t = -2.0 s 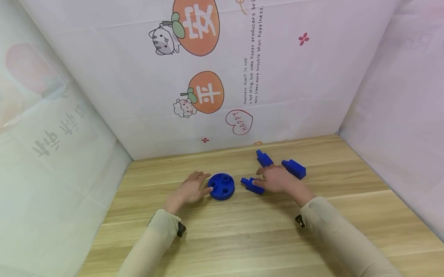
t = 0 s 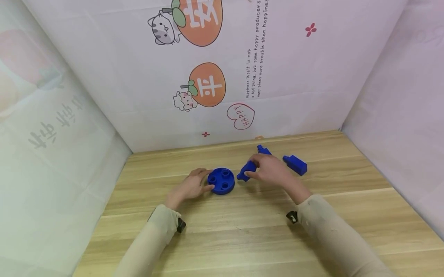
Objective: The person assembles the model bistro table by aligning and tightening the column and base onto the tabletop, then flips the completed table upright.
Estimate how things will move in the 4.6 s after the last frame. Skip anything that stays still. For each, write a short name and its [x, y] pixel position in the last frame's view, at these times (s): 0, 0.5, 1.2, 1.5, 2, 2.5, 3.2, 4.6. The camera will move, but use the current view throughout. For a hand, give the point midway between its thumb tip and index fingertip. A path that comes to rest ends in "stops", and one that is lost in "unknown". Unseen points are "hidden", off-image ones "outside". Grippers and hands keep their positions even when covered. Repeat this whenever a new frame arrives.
blue square table leg: [247, 171] [238, 171] [226, 175] [222, 173] [225, 174] [227, 176] [226, 181] [222, 178]
right hand: [251, 169] [239, 171] [228, 174] [224, 171] [229, 174] [229, 176] [227, 182] [223, 177]

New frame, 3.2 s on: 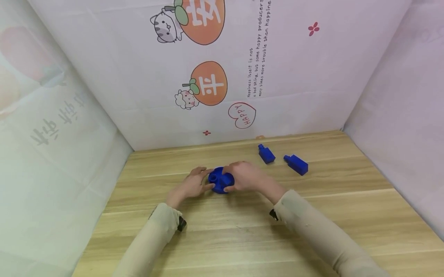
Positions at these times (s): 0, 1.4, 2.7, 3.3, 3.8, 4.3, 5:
right hand: [228, 181] [224, 176] [227, 177] [229, 181] [230, 181] [249, 168] [265, 157]

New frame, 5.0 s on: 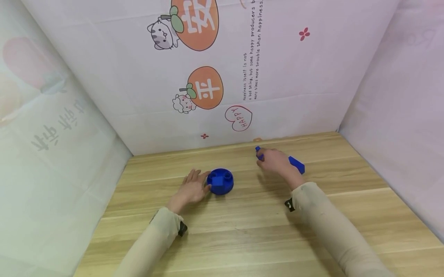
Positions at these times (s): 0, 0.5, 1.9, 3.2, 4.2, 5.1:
blue square table leg: [218, 184] [214, 183] [210, 181] stops
blue square table leg: [262, 155] [262, 155] [262, 155] [261, 155] [257, 156] [250, 157]

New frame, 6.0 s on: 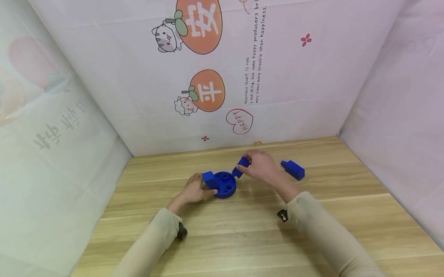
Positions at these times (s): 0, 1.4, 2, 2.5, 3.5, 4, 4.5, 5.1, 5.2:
blue square table leg: [241, 167] [229, 173] [230, 176] [230, 180] [225, 184] [223, 181] [226, 179] [229, 178] [230, 178]
right hand: [244, 164] [231, 174] [233, 175] [234, 179] [228, 184] [228, 181] [227, 178] [230, 177] [231, 178]

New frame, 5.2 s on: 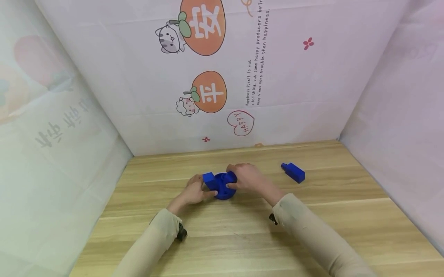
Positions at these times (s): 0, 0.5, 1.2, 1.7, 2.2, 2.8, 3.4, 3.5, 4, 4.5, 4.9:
blue square table leg: [210, 181] [210, 181] [210, 181] [210, 181] [210, 181] [210, 181] [211, 178] [211, 178] [212, 174] [213, 170] [215, 168]
blue square table leg: [230, 179] [231, 181] [231, 183] [231, 183] [230, 184] [230, 184] [229, 184] [229, 184] [224, 185] [221, 185] [217, 185]
right hand: [232, 179] [234, 182] [233, 184] [233, 184] [235, 183] [248, 178] [259, 174] [261, 172] [266, 168] [269, 168] [271, 168]

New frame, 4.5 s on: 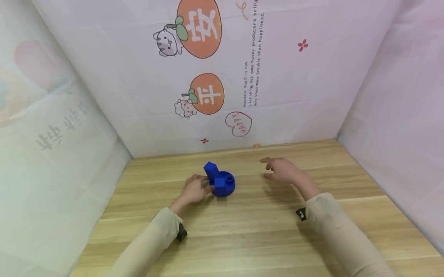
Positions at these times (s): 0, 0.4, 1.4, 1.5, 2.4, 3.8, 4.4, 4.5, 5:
blue square table leg: [212, 171] [213, 169] [216, 167] stops
blue square table leg: [219, 185] [216, 185] [212, 182] [211, 182] stops
blue square table leg: [289, 170] [289, 170] [289, 170] [289, 170] [288, 170] [288, 164] [279, 163] [277, 163] [270, 163]
right hand: [266, 168] [269, 168] [280, 163] [282, 163] [295, 167] [296, 165] [286, 162] [284, 162] [277, 162]

